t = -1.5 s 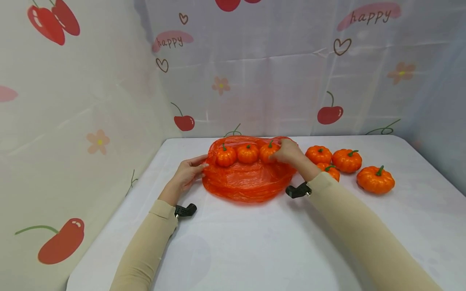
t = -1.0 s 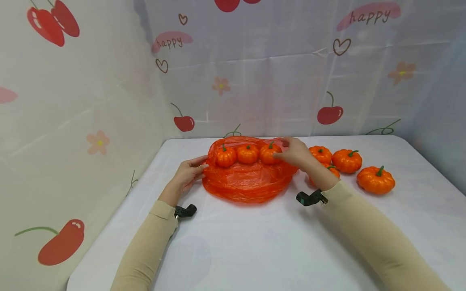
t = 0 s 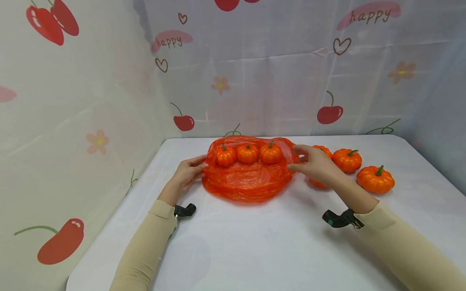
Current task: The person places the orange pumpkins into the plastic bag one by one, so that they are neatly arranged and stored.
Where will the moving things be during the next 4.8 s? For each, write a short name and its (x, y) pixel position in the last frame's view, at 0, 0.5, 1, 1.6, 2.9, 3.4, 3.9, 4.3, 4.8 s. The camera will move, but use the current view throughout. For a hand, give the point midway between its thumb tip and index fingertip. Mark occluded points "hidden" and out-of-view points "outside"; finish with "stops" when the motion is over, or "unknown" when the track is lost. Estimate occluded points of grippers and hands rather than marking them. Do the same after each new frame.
right hand: (291, 158) (303, 162) (318, 164) (337, 162) (376, 161) (370, 170) (369, 179) (369, 179) (368, 174)

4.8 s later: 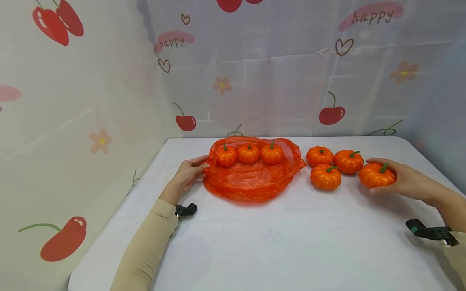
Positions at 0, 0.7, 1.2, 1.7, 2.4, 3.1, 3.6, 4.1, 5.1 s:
small orange pumpkin: (377, 176) (365, 166) (347, 159) (337, 158) (321, 155) (302, 157) (287, 155) (275, 155) (241, 155)
right hand: (369, 175) (356, 165) (339, 158) (329, 157) (315, 156) (296, 158) (284, 154) (272, 155) (242, 157)

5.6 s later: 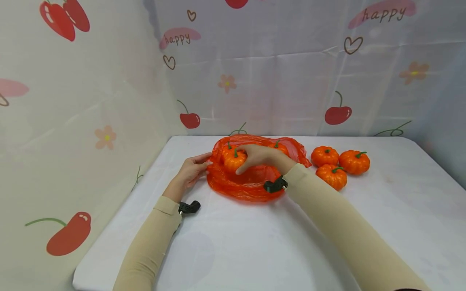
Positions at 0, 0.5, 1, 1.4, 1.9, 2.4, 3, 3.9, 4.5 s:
small orange pumpkin: (234, 160) (232, 166) stops
right hand: (237, 161) (237, 165) (241, 167) (246, 165) (255, 163) (271, 164) (292, 166) (324, 165) (329, 170)

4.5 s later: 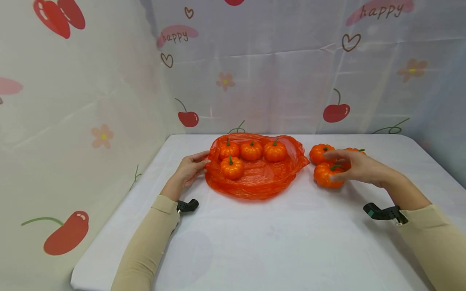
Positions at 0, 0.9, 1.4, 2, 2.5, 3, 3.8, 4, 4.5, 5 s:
small orange pumpkin: (329, 175) (327, 177) (326, 177) (319, 162) (304, 157) (281, 153) (264, 158) (259, 161) (254, 166) (255, 167)
right hand: (327, 168) (327, 177) (326, 177) (319, 162) (304, 158) (282, 154) (265, 159) (262, 160) (257, 164) (260, 164)

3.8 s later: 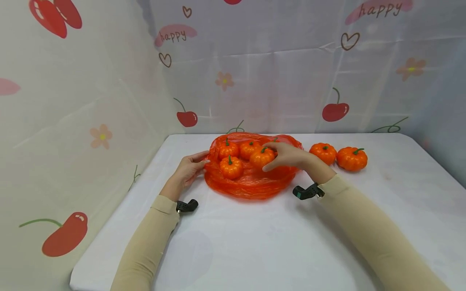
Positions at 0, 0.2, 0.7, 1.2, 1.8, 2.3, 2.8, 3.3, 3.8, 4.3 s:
small orange pumpkin: (263, 158) (258, 161) (254, 166) stops
right hand: (264, 158) (261, 160) (257, 164) (260, 163) (270, 160) (281, 157) (300, 152) (322, 148) (347, 140) (356, 145)

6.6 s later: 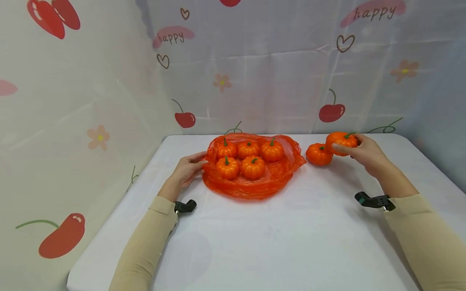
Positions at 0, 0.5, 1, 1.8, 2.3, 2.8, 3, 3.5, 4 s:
small orange pumpkin: (341, 143) (332, 142) (313, 145) (288, 150) (281, 157) (277, 162) stops
right hand: (344, 140) (334, 138) (312, 143) (286, 149) (282, 155) (278, 158) (279, 159) (280, 161) (284, 160)

